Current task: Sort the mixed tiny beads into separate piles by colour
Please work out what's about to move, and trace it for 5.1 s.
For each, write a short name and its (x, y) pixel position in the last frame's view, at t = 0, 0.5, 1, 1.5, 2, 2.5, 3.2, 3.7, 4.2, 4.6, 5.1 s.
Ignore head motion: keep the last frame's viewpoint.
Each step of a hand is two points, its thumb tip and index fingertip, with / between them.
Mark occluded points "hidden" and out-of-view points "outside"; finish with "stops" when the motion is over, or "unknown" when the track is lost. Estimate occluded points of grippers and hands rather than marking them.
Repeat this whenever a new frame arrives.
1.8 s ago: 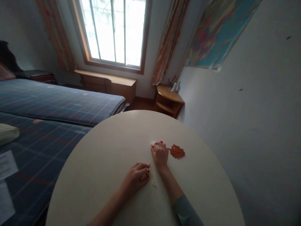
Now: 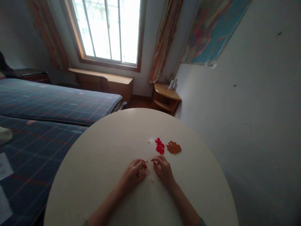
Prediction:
pale yellow bead: hidden hidden (149, 171) (153, 163) (153, 150) (150, 147) (150, 146) (149, 144) (149, 144) hidden hidden
left hand: (144, 173)/(147, 169) (145, 173)/(147, 174) (145, 175)/(149, 175) (144, 175)/(146, 175) (144, 174)/(146, 175) (144, 174)/(147, 175) (145, 173)/(147, 174) (144, 173)/(146, 174) (144, 171)/(146, 171) (142, 165)/(141, 165) (142, 163)/(138, 161)
right hand: (156, 163)/(151, 161) (150, 171)/(150, 172) (150, 171)/(150, 173) (154, 162)/(154, 166) (154, 148)/(154, 148) (152, 146)/(152, 147) (151, 148)/(149, 148) (150, 146)/(149, 146) (151, 147)/(148, 144) (148, 159)/(145, 157) (143, 163)/(140, 161)

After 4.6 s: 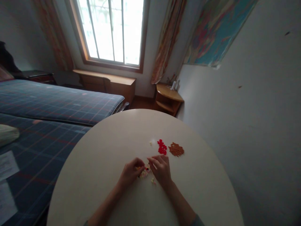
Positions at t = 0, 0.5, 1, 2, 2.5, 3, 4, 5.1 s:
pale yellow bead: hidden hidden (144, 164) (154, 166) (153, 151) (154, 149) (151, 147) hidden
left hand: (144, 167)/(143, 167) (144, 164)/(140, 162) (144, 165)/(141, 164) (143, 165)/(142, 165) (143, 165)/(142, 164) (143, 165)/(142, 164) (143, 165)/(141, 164) (142, 164)/(140, 162)
right hand: (150, 160)/(147, 158) (145, 165)/(142, 162) (145, 165)/(143, 164) (155, 166)/(154, 167) (155, 150)/(153, 150) (157, 149)/(154, 148) (154, 149)/(151, 148) (153, 170)/(152, 170)

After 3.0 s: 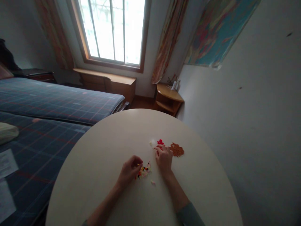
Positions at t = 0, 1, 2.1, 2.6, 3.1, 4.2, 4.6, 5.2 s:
pale yellow bead: hidden hidden hidden (151, 170) (152, 169) (156, 163) (158, 157) (153, 150)
right hand: (157, 149)/(154, 148) (154, 149)/(151, 148) (152, 170)/(152, 170) (151, 171)/(150, 169) (154, 168)/(152, 170) (157, 161)/(156, 163) (159, 156)/(158, 156) (154, 150)/(154, 149)

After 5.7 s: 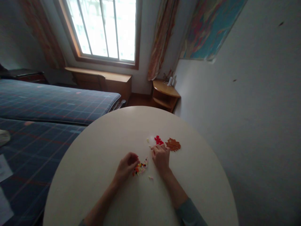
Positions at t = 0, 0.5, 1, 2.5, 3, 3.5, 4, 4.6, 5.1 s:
pale yellow bead: hidden hidden hidden hidden (148, 176) (152, 164) (157, 160) (151, 150) (148, 146)
left hand: (140, 161)/(137, 160) (140, 162)/(138, 160) (140, 161)/(138, 160) (140, 160)/(140, 159) (141, 161)/(141, 161) (141, 163)/(142, 163) (142, 164)/(144, 163) stops
right hand: (153, 149)/(151, 149) (151, 149)/(149, 148) (152, 148)/(148, 145) (153, 170)/(150, 169) (149, 177)/(150, 173) (153, 165)/(153, 166) (158, 160)/(158, 160) (152, 150)/(150, 150) (149, 147)/(148, 147)

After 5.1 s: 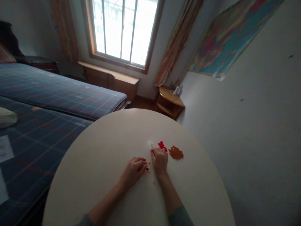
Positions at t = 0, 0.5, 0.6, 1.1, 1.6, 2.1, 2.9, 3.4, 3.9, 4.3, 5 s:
pale yellow bead: hidden hidden hidden hidden hidden hidden (150, 168) (152, 165) (155, 161) (154, 152) (154, 152)
left hand: (146, 166)/(149, 166) (132, 150)/(134, 153) (132, 150)/(134, 152) (133, 150)/(133, 153) (135, 152)/(136, 154) stops
right hand: (153, 151)/(152, 151) (154, 155)/(150, 151) (154, 155)/(150, 150) (154, 153)/(150, 148) (155, 157)/(151, 154) (152, 168)/(149, 167) (151, 169)/(149, 168) (153, 165)/(153, 166) (156, 161)/(154, 162) (155, 153)/(154, 153) (155, 157)/(153, 153)

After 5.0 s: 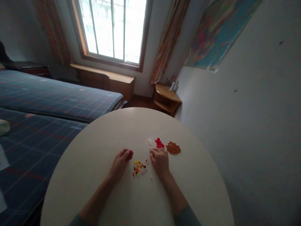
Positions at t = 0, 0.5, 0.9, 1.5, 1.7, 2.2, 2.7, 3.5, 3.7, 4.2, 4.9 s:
pale yellow bead: hidden hidden hidden hidden hidden (149, 161) (152, 159) (153, 155) (153, 152) (151, 149) (150, 149)
left hand: (131, 151)/(131, 153) (131, 151)/(131, 153) (131, 151)/(131, 153) (138, 158)/(138, 160) (141, 166)/(143, 161) (141, 177)/(147, 161) (142, 175)/(145, 165) stops
right hand: (152, 153)/(149, 150) (152, 152)/(149, 149) (151, 150)/(149, 148) (150, 163)/(146, 160) (151, 162)/(147, 160) (151, 162)/(147, 162) (153, 160)/(151, 161) (155, 155)/(153, 155) (155, 153)/(153, 152) (152, 149)/(150, 149) (152, 152)/(149, 150)

